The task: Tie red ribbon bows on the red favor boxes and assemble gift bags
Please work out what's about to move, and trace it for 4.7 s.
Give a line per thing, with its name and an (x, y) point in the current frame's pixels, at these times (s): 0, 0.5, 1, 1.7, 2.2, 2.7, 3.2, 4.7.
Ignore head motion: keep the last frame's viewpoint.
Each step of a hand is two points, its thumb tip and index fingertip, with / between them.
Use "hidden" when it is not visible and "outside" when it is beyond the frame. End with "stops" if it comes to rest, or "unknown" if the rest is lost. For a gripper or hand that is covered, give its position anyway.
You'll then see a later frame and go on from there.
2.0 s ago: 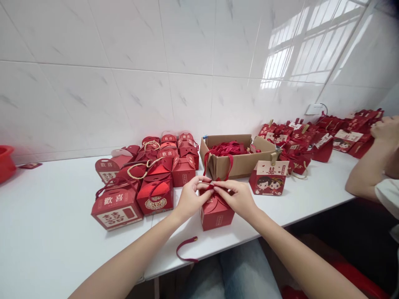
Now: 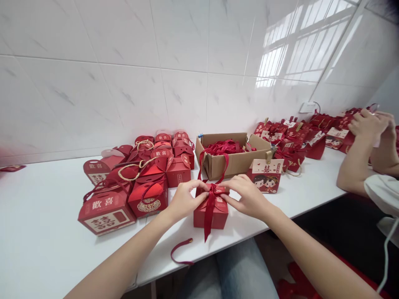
small red favor box with ribbon bow: (211, 209) (210, 210) (211, 211) (212, 209) (213, 209) (212, 209) (210, 208) (215, 218)
left hand: (207, 192)/(210, 192) (206, 192)/(211, 193) (204, 189)/(210, 189) (203, 196)/(204, 194) (205, 197)/(208, 196) (212, 188)/(202, 194) (207, 185)/(198, 190) (220, 200)/(201, 201)
right hand: (224, 196)/(220, 189) (217, 190)/(213, 188) (225, 196)/(209, 201) (222, 194)/(222, 193) (219, 190)/(222, 193) (214, 190)/(228, 191) (214, 192)/(228, 193) (221, 187)/(233, 196)

